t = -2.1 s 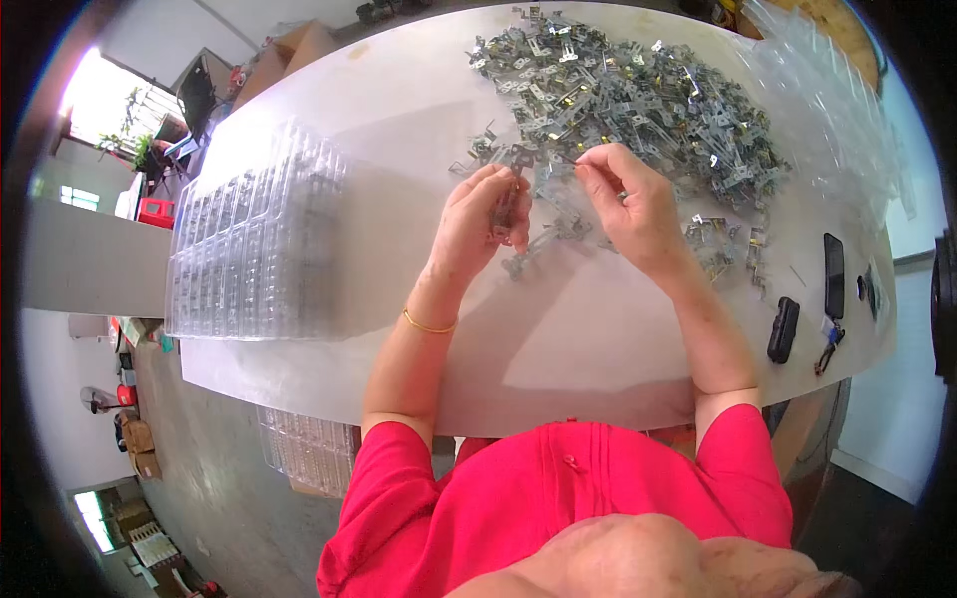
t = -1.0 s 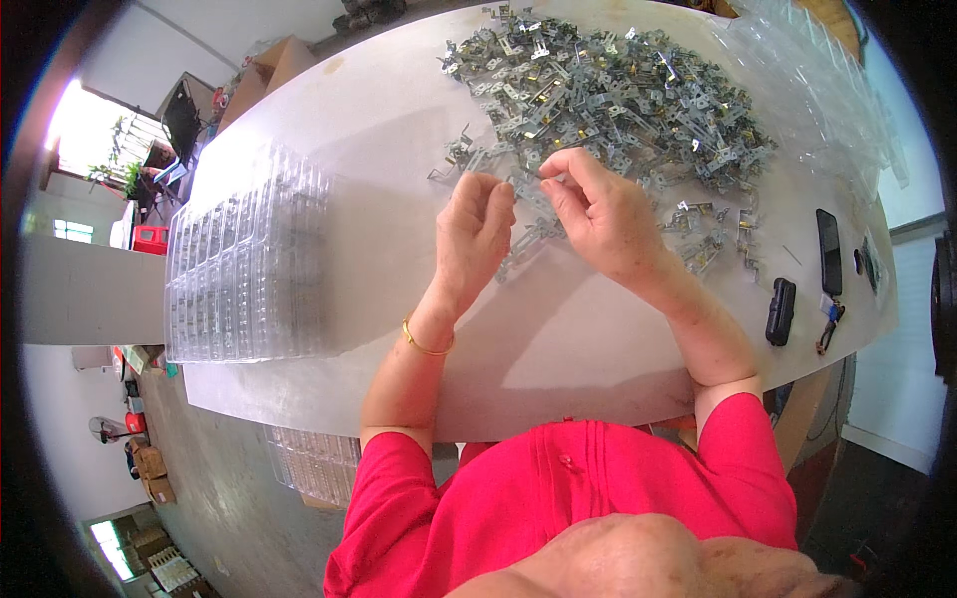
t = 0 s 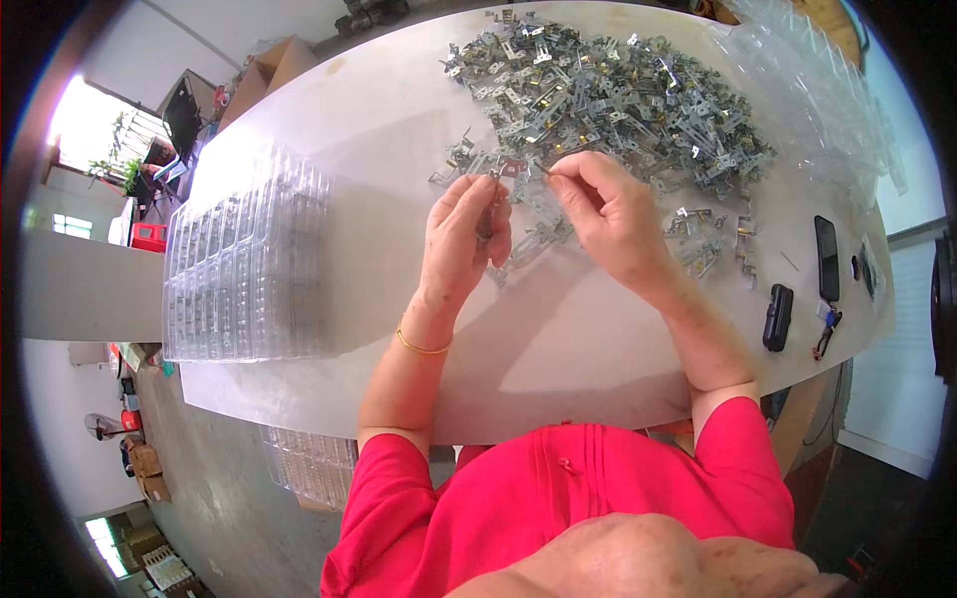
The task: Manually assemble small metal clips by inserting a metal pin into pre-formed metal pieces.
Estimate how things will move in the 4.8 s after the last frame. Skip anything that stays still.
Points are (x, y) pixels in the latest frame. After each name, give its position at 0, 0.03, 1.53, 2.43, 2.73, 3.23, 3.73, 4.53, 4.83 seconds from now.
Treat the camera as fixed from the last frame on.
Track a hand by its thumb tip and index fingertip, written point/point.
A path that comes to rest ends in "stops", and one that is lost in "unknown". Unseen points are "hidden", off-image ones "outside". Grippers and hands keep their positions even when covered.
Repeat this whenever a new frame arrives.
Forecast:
thin metal pin: (543, 170) (541, 171) (543, 196) (549, 179) (572, 145) (539, 182) (532, 188) (535, 182) (555, 164)
stamped metal clip: (495, 194) (495, 195) (532, 207) (520, 201) (523, 175) (505, 210) (520, 190) (530, 195) (530, 198)
left hand: (485, 179)/(501, 195) (484, 180)/(500, 196) (518, 212)/(516, 220) (482, 174)/(532, 196) (496, 185)/(515, 152) (490, 181)/(513, 204) (504, 187)/(518, 209) (533, 205)/(529, 220) (531, 207)/(530, 220)
right hand: (560, 180)/(562, 176) (558, 182)/(560, 178) (557, 194)/(548, 203) (553, 198)/(556, 194) (578, 152)/(570, 158) (553, 188)/(553, 191) (548, 195)/(551, 194) (550, 195)/(548, 189) (560, 180)/(561, 179)

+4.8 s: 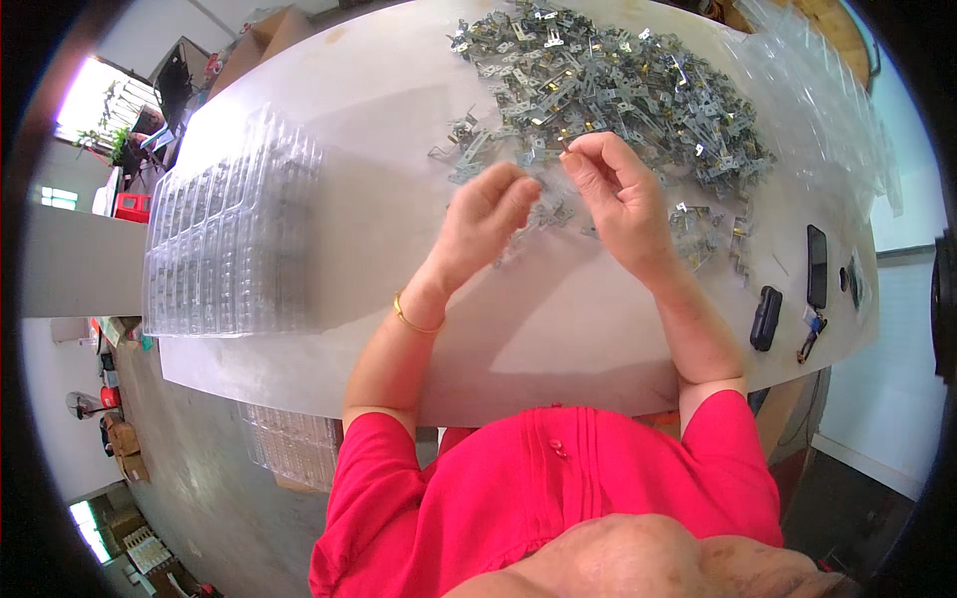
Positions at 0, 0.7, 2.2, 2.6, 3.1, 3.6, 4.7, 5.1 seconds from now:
thin metal pin: (565, 147) (544, 167) (563, 141) (545, 166) (540, 179) (493, 230) (470, 309) (471, 305)
stamped metal clip: (534, 179) (525, 166) (548, 181) (533, 164) (536, 181) (404, 129) (423, 147) (339, 123)
left hand: (535, 188)/(532, 201) (509, 165)/(514, 192) (546, 204)/(557, 187) (538, 192)/(533, 166) (541, 202)/(531, 167) (412, 150)/(400, 140) (419, 161)/(416, 164) (328, 163)/(324, 153)
right hand: (568, 163)/(569, 163) (556, 177)/(562, 177) (568, 154)/(568, 157) (559, 175)/(564, 173) (555, 187)/(564, 187) (510, 235)/(515, 232) (488, 308)/(486, 301) (487, 305)/(484, 297)

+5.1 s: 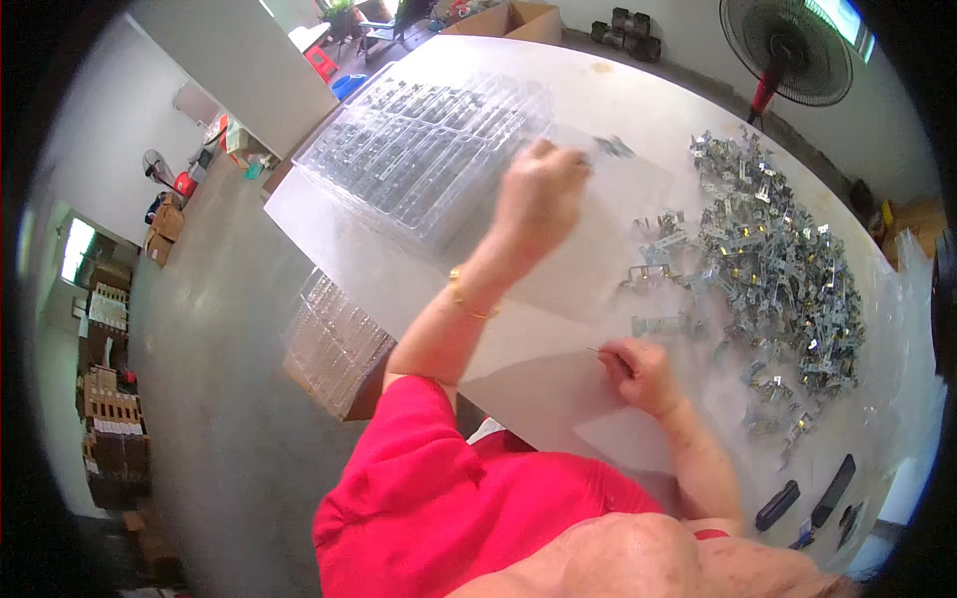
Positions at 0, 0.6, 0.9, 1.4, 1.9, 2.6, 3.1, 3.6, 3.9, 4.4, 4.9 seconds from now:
thin metal pin: (594, 350) (591, 346) (592, 346) (587, 344) (583, 354) (691, 287) (730, 277) (725, 277) (748, 277) (729, 276) (727, 279)
stamped metal clip: (607, 148) (410, 155) (418, 162) hidden hidden hidden hidden hidden hidden hidden hidden
stamped metal clip with brass contact: (646, 274) (646, 274) (646, 274) (646, 274) (652, 264) (692, 263) (725, 269) (720, 281) (721, 301) (720, 260) (717, 265)
left hand: (581, 170)/(580, 159) (399, 164)/(394, 158) (408, 172)/(405, 171) (443, 170)/(439, 166) (649, 270)/(643, 249) (683, 264)/(677, 261) (708, 264)/(706, 265) (708, 280)/(705, 276) (710, 301)/(708, 296) (699, 251)/(697, 257) (702, 256)/(700, 258)
right hand: (604, 359)/(607, 351) (604, 355)/(607, 350) (604, 356)/(607, 350) (600, 356)/(604, 349) (596, 365)/(600, 358) (690, 304)/(693, 302) (732, 291)/(730, 295) (728, 290)/(733, 286) (742, 290)/(745, 288) (729, 290)/(731, 292) (728, 292)/(729, 296)

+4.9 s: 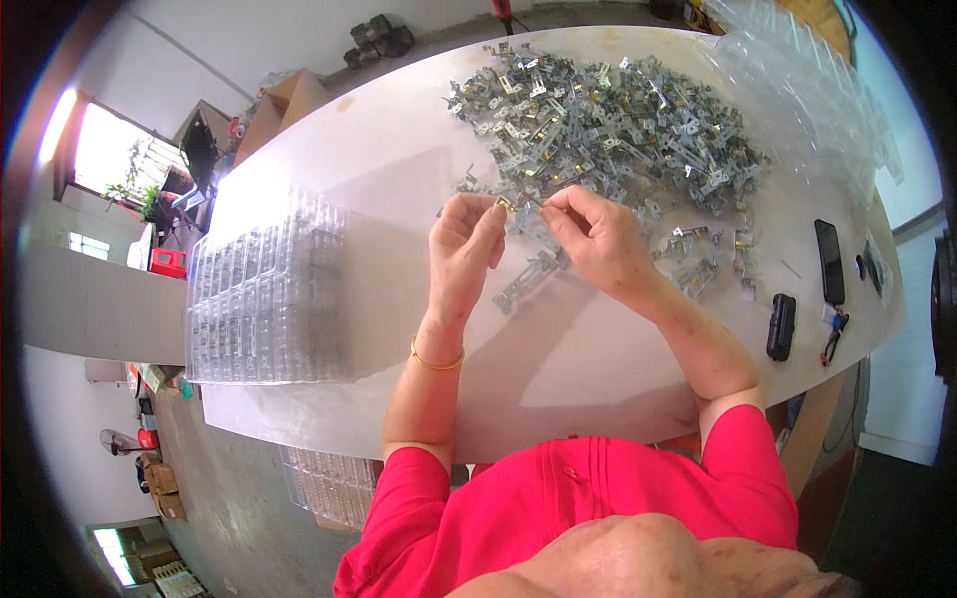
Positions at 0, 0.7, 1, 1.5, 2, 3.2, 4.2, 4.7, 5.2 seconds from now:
thin metal pin: (538, 203) (538, 215) (548, 219) (544, 223) (566, 186) (536, 214) (538, 199) (537, 205) (545, 213)
stamped metal clip with brass contact: (510, 205) (538, 227) (544, 243) (529, 230) (518, 212) (523, 212) (512, 213) (513, 216) (536, 226)
left hand: (497, 206)/(499, 209) (525, 228)/(521, 225) (535, 240)/(530, 239) (531, 223)/(526, 230) (477, 194)/(520, 181) (517, 213)/(528, 226) (497, 207)/(521, 221) (501, 208)/(524, 226) (533, 230)/(541, 238)
right hand: (548, 214)/(554, 214) (562, 212)/(543, 211) (557, 224)/(549, 233) (556, 229)/(559, 224) (582, 181)/(575, 186) (550, 220)/(555, 210) (554, 213)/(559, 210) (553, 218)/(559, 217) (560, 223)/(551, 211)

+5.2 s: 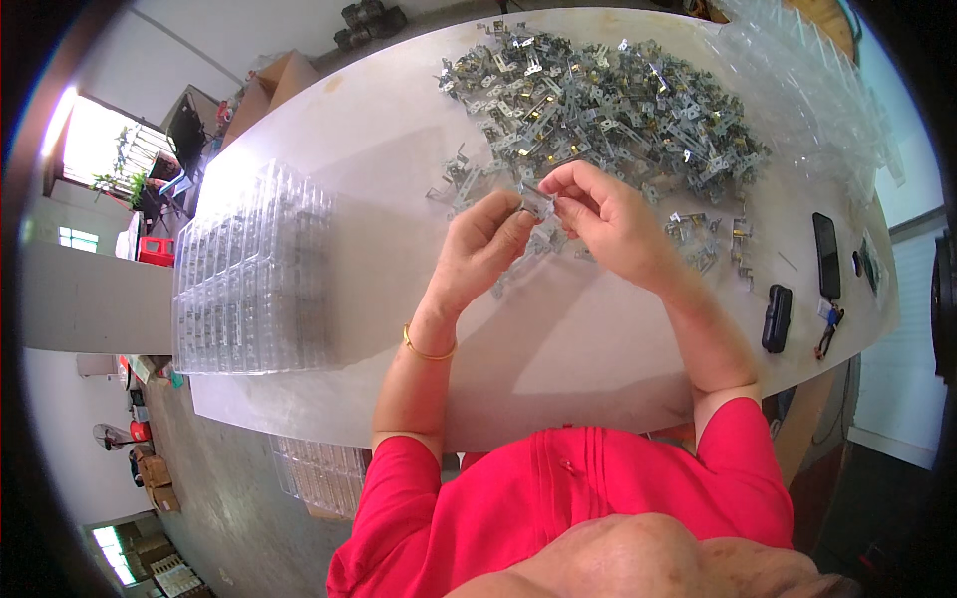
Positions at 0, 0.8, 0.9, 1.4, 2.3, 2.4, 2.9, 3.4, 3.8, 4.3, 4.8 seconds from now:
thin metal pin: (540, 193) (538, 187) (548, 175) (551, 165) (540, 210) (540, 203) (579, 164) (579, 157) (526, 250) (474, 342) (473, 339)
stamped metal clip with brass contact: (531, 206) (530, 198) (542, 202) (531, 185) (531, 194) (530, 185) (566, 203) (562, 187) (421, 114) (232, 193) (254, 202)
left hand: (527, 211)/(535, 219) (541, 216)/(531, 213) (543, 220)/(539, 206) (532, 214)/(534, 182) (541, 220)/(526, 172) (537, 215)/(525, 171) (550, 236)/(566, 203) (562, 212)/(543, 199) (422, 160)/(417, 153) (229, 206)/(229, 211) (248, 215)/(247, 219)
right hand: (556, 204)/(546, 192) (548, 195)/(546, 193) (555, 185)/(552, 187) (566, 177)/(565, 173) (555, 207)/(556, 206) (557, 202)/(558, 202) (587, 171)/(577, 167) (589, 164)/(580, 159) (524, 256)/(518, 250) (491, 339)/(489, 334) (491, 336)/(490, 330)

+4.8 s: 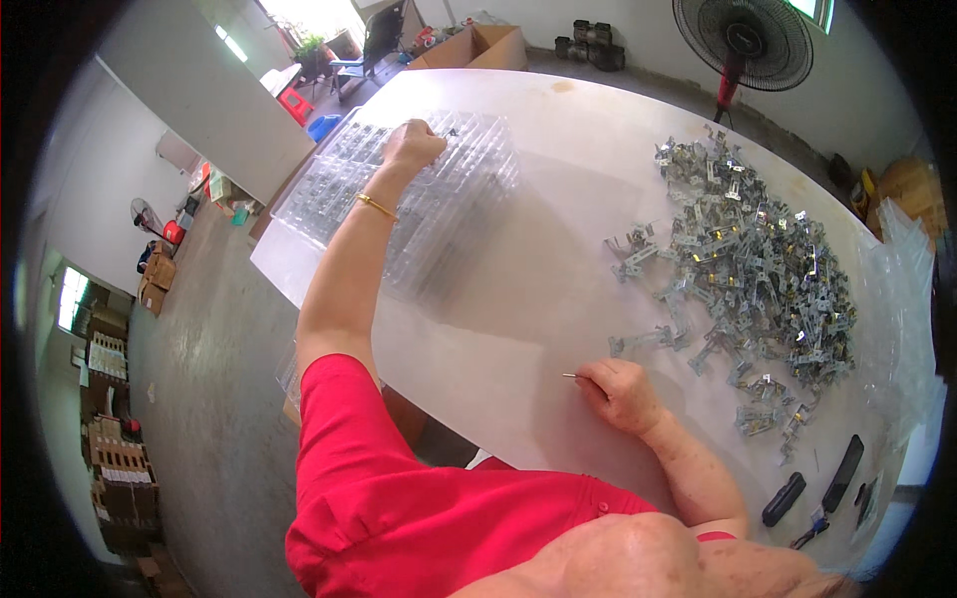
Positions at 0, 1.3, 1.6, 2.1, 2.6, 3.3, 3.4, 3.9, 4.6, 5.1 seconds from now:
thin metal pin: (568, 375) hidden (811, 575) hidden hidden hidden hidden hidden hidden (739, 484)
left hand: (437, 143)/(431, 145) (663, 407)/(673, 401) (680, 515)/(707, 506) (677, 529)/(725, 527) (690, 513)/(722, 520) (683, 508)/(714, 517) (682, 506)/(708, 513) (685, 505)/(714, 516) (687, 528)/(723, 527) (665, 446)/(683, 442)
right hand: (583, 382)/(586, 377) (738, 521)/(741, 516) (804, 579)/(801, 572) (720, 569)/(717, 566) (642, 567)/(637, 567) (582, 557)/(578, 559) (578, 555)/(573, 557) (581, 549)/(576, 551) (695, 576)/(700, 571) (735, 495)/(739, 489)

